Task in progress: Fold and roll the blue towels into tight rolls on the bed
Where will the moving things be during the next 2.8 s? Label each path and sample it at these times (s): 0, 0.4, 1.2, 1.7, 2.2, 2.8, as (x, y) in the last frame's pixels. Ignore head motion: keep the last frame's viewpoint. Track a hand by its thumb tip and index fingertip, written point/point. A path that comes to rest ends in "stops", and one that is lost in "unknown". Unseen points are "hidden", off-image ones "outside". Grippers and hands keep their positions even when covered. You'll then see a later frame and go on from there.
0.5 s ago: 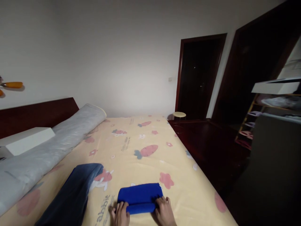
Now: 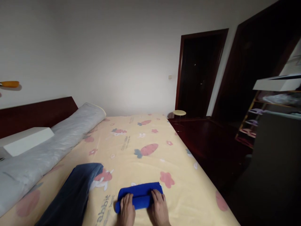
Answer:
blue towel: (140, 196) (141, 194) (140, 195) (139, 194) (142, 189) (141, 185)
left hand: (129, 206)/(133, 195) (134, 200)/(134, 191) (127, 199)/(128, 191) (126, 214)/(132, 201) (127, 194)/(131, 187) (129, 192)/(129, 181)
right hand: (152, 205)/(148, 192) (148, 197)/(148, 188) (152, 191)/(153, 185) (161, 206)/(155, 195) (157, 187)/(153, 183) (152, 190)/(150, 180)

